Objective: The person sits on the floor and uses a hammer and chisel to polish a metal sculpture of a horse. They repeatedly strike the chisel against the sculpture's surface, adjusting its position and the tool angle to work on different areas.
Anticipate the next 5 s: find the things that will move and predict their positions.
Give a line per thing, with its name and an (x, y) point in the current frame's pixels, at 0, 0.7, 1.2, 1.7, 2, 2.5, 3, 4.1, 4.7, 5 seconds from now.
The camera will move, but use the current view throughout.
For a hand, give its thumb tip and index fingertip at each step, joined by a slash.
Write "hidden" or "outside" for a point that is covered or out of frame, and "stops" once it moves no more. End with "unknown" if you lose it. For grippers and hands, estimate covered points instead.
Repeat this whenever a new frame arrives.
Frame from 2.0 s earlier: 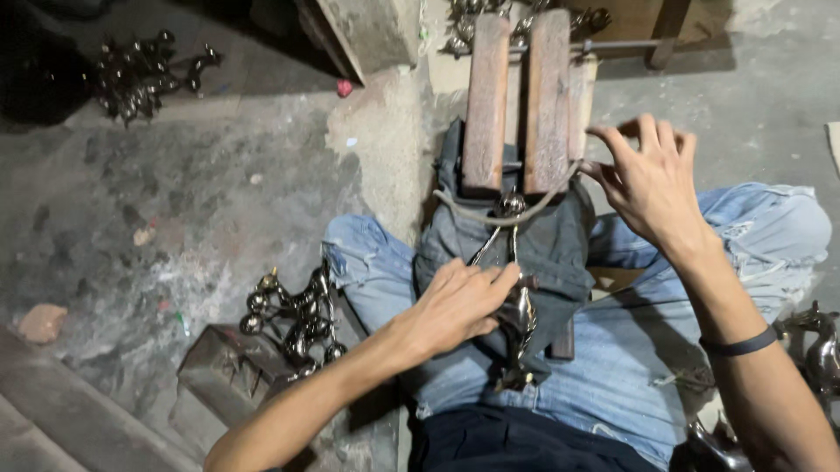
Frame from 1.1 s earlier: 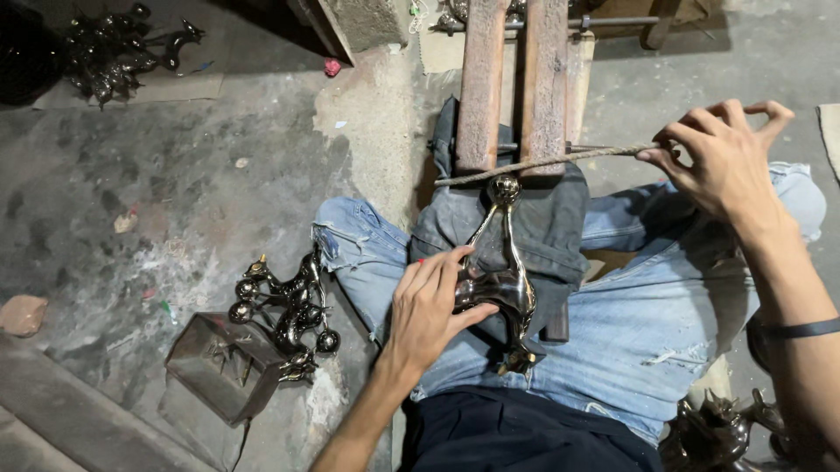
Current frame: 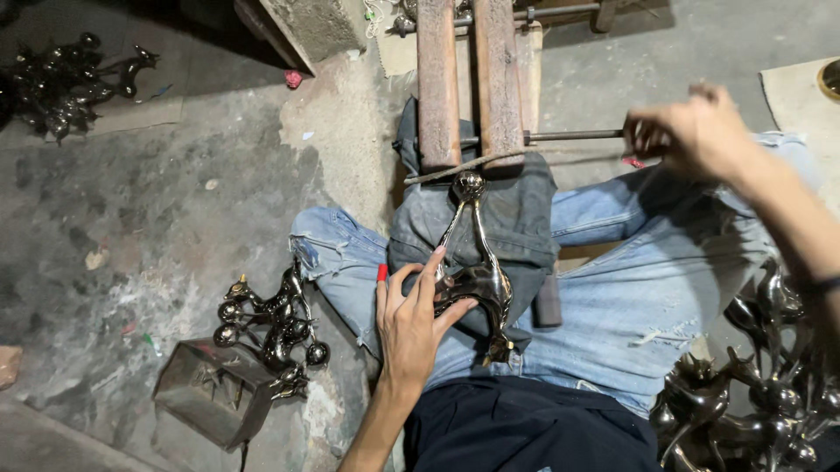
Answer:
shiny dark metal horse sculpture: (478, 283) (481, 280) (468, 285) (467, 253) (474, 241) (472, 229) (475, 229) (474, 222) stops
grey-brown rope: (514, 153) (468, 212) (440, 223) (433, 203) (455, 204) (457, 197) stops
slim chisel with brown handle: hidden hidden hidden (423, 268) (422, 250) (416, 255) (399, 280) (411, 270) (405, 273) (400, 269)
dark metal file tool: hidden hidden hidden hidden hidden hidden (695, 268) (686, 268) (675, 250) (560, 247)
left hand: (473, 302)/(439, 248) (483, 299)/(440, 249) (476, 298)/(432, 268) (473, 279)/(416, 242) (465, 271)/(418, 238) (469, 267)/(417, 226) (453, 284)/(415, 251) (459, 277)/(426, 246) (458, 277)/(423, 249) (460, 277)/(413, 242)
right hand: (655, 156)/(608, 110) (515, 248)/(512, 214) (466, 254)/(457, 218) (451, 215)/(457, 195) (476, 215)/(478, 197) (598, 203)/(592, 183) (650, 294)/(660, 269) (666, 275)/(693, 263) (695, 238)/(689, 218) (546, 260)/(545, 214)

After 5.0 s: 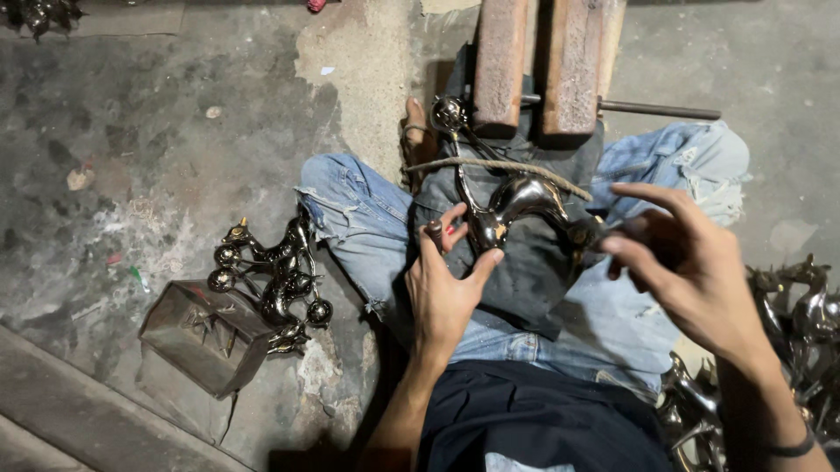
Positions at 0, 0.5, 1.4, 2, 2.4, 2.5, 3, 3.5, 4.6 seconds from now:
shiny dark metal horse sculpture: (522, 194) (511, 194) (501, 195) (495, 201) (494, 204) (494, 204) (511, 205) (506, 199) (526, 192)
slim chisel with brown handle: (436, 236) (446, 227) (451, 226) (450, 226) (449, 224) (448, 224) (445, 227) (448, 229) (410, 217)
dark metal file tool: (633, 236) (560, 217) (526, 213) (513, 213) (502, 208) (503, 206) (493, 197) (506, 186) hidden
left hand: (503, 254)/(455, 208) (510, 239)/(453, 203) (508, 229)/(454, 203) (506, 226)/(453, 202) (504, 223)/(454, 204) (505, 225)/(455, 205) (511, 245)/(451, 217) (510, 247)/(453, 202) (420, 240)/(432, 208)
right hand: (614, 249)/(619, 196) (557, 239)/(560, 207) (530, 238)/(505, 196) (536, 224)/(527, 208) (509, 219)/(509, 202) (512, 225)/(508, 201) (506, 209)/(481, 206) (513, 217)/(486, 205) (460, 236)/(473, 230)

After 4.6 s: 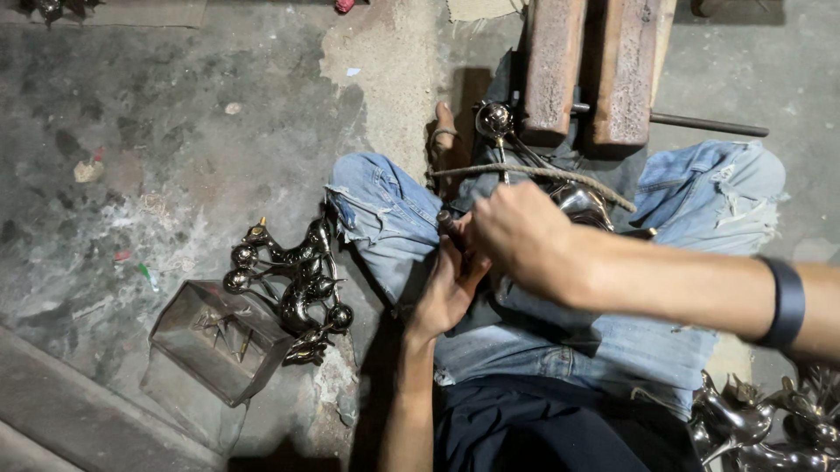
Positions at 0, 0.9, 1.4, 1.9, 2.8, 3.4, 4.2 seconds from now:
shiny dark metal horse sculpture: (572, 202) (570, 205) (564, 206) (565, 205) (556, 215) (556, 222) (561, 215)
slim chisel with brown handle: (449, 223) (461, 222) (469, 213) (473, 213) (464, 214) (456, 222) (463, 225)
dark metal file tool: hidden (559, 243) (579, 246) (580, 244) (551, 208) (534, 221) (560, 205)
left hand: (461, 247)/(470, 215) (516, 231)/(467, 196) (528, 229)/(487, 218) (527, 230)/(491, 229) (519, 241)/(477, 232) (520, 246)/(472, 215) (519, 244)/(480, 233)
right hand: (503, 244)/(515, 238) (577, 267)/(571, 248) (582, 267)/(560, 230) (586, 261)/(555, 223) (561, 215)/(533, 201) (551, 215)/(534, 211) (568, 235)/(551, 209)

